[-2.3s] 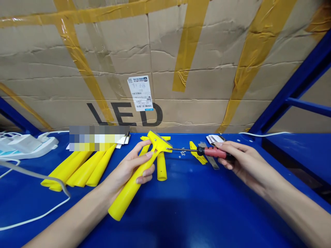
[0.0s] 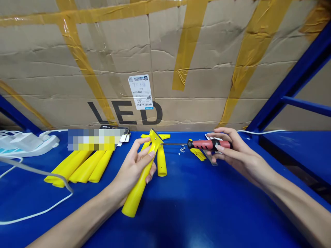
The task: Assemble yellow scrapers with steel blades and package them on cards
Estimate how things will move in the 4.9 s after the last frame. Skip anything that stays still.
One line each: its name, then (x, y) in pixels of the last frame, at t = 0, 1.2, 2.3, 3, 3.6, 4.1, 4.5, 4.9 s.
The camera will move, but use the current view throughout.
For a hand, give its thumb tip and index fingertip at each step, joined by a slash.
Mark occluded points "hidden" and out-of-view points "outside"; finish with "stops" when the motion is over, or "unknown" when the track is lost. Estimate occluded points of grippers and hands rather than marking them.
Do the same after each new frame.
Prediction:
red and black screwdriver: (200, 145) (199, 145) (197, 146) (199, 147) (200, 148) (203, 152) (204, 152) (205, 147)
right hand: (215, 141)/(214, 135) (214, 141)/(214, 141) (211, 144)/(209, 137) (212, 147)/(212, 139) (211, 140)/(211, 146) (203, 153)/(201, 149) (207, 148)/(204, 149) (211, 147)/(212, 146)

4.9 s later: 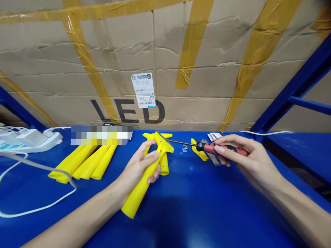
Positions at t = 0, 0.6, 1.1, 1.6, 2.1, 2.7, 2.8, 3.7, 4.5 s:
red and black screwdriver: (208, 147) (207, 148) (203, 146) stops
left hand: (164, 151)/(159, 142) (166, 153)/(161, 144) (167, 150)/(157, 139) (164, 148)/(155, 138) (164, 149)/(156, 138) (164, 148)/(156, 138) (163, 148)/(155, 137) stops
right hand: (214, 147)/(215, 146) (212, 149)/(211, 147) (221, 137)/(217, 143) (219, 140)/(215, 141) (219, 143)/(216, 136) (219, 140)/(213, 138) (217, 145)/(212, 134) (221, 139)/(216, 139) (220, 140)/(217, 143)

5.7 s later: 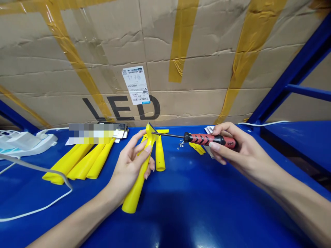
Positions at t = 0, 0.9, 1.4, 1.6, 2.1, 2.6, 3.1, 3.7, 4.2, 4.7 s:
yellow scraper with blade: (141, 168) (138, 166) (143, 168) (142, 169) (143, 169) (144, 172) (147, 177) (151, 177) (185, 169) (179, 141)
red and black screwdriver: (198, 138) (196, 142) (202, 145) (202, 144) (204, 149) (209, 142) (201, 154) (207, 168) stops
black and white packaging card: (211, 130) (211, 130) (211, 130) (211, 130) (211, 130) (211, 130) (211, 130) (211, 130) (236, 139) (255, 116)
left hand: (157, 146)/(147, 130) (155, 144)/(150, 127) (159, 150)/(152, 130) (159, 147)/(151, 129) (160, 148)/(152, 130) (160, 148)/(150, 134) (168, 152)/(156, 140) (171, 155)/(160, 140) (200, 141)/(203, 147) (171, 130)/(174, 131)
right hand: (210, 142)/(214, 137) (206, 143)/(205, 140) (206, 135)/(205, 147) (203, 147)/(201, 142) (204, 141)/(202, 155) (203, 143)/(204, 135) (197, 155)/(190, 147) (205, 140)/(202, 137) (233, 151)/(223, 140) (236, 121)/(241, 134)

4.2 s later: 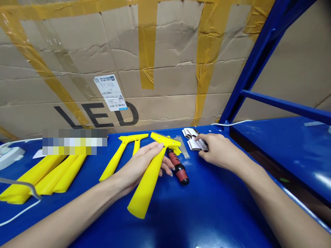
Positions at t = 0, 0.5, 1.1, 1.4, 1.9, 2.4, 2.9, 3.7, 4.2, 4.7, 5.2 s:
yellow scraper with blade: (153, 172) (144, 146) (127, 145) (132, 153) (146, 153) (173, 174) (159, 169) (134, 168) (69, 151) (33, 170) (43, 172)
black and white packaging card: (195, 141) (187, 123) (154, 151) (152, 171) (152, 165) (152, 151) (161, 137) (154, 149) (91, 123) (48, 141) (62, 144)
left hand: (166, 145)/(171, 150) (138, 136)/(141, 137) (127, 142)/(125, 137) (131, 149)/(136, 143) (127, 140)/(127, 133) (134, 143)/(141, 144) (158, 171)/(162, 156) (138, 175)/(147, 160) (16, 133)/(43, 135) (24, 147)/(46, 157) (46, 158)/(45, 161)
right hand: (202, 150)/(195, 141) (193, 125)/(198, 136) (159, 156)/(170, 142) (157, 171)/(157, 148) (155, 169)/(161, 149) (161, 154)/(165, 141) (165, 142)/(167, 129) (160, 141)/(168, 139) (100, 118)/(100, 113) (55, 135)/(50, 134) (72, 133)/(69, 135)

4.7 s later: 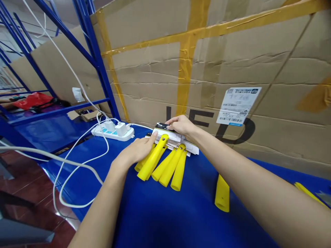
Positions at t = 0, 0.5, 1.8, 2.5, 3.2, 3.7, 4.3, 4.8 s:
yellow scraper with blade: (155, 154) (159, 158) (166, 159) stops
black and white packaging card: (168, 133) (170, 138) (176, 136) stops
yellow scraper handle: (223, 189) (223, 189) (220, 178) (282, 191) (271, 181) (264, 183) (266, 187) (274, 192)
left hand: (158, 134)/(156, 144) (169, 149)/(160, 148) (241, 180)/(231, 173) (318, 205)/(321, 190) (296, 197)/(290, 185) (299, 202)/(277, 187) (298, 205)/(281, 193) (310, 212)/(294, 200)
right hand: (168, 128)/(164, 126) (175, 130)/(171, 131) outside/(319, 190) outside outside outside outside outside

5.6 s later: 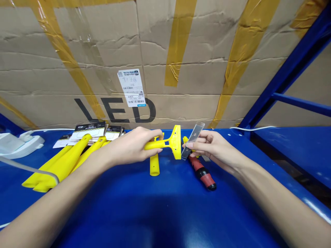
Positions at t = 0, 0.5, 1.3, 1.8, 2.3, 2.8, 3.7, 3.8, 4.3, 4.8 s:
yellow scraper handle: (158, 144) (159, 145) (159, 150) (156, 147) (156, 148) stops
steel scraper blade: (192, 141) (186, 144) (183, 150) (177, 147) (178, 148) (177, 148) (176, 151) stops
yellow clamp plate: (188, 145) (188, 145) (188, 145) (188, 145) (192, 144) (201, 131) (181, 147) (178, 151) (177, 151) (180, 149)
left hand: (161, 150)/(161, 142) (161, 151)/(162, 143) (165, 156)/(162, 151) (159, 152)/(157, 149) (160, 154)/(158, 149) (160, 153)/(158, 149) (158, 155)/(158, 151) (159, 156)/(158, 152) (159, 156)/(159, 150) (158, 156)/(157, 152)
right hand: (184, 146)/(185, 142) (182, 142)/(188, 136) (177, 148)/(181, 128) (196, 144)/(192, 137) (197, 147)/(190, 141) (191, 137)/(196, 132) (180, 148)/(183, 131) (177, 151)/(181, 134) (173, 152)/(181, 144) (174, 149)/(182, 144)

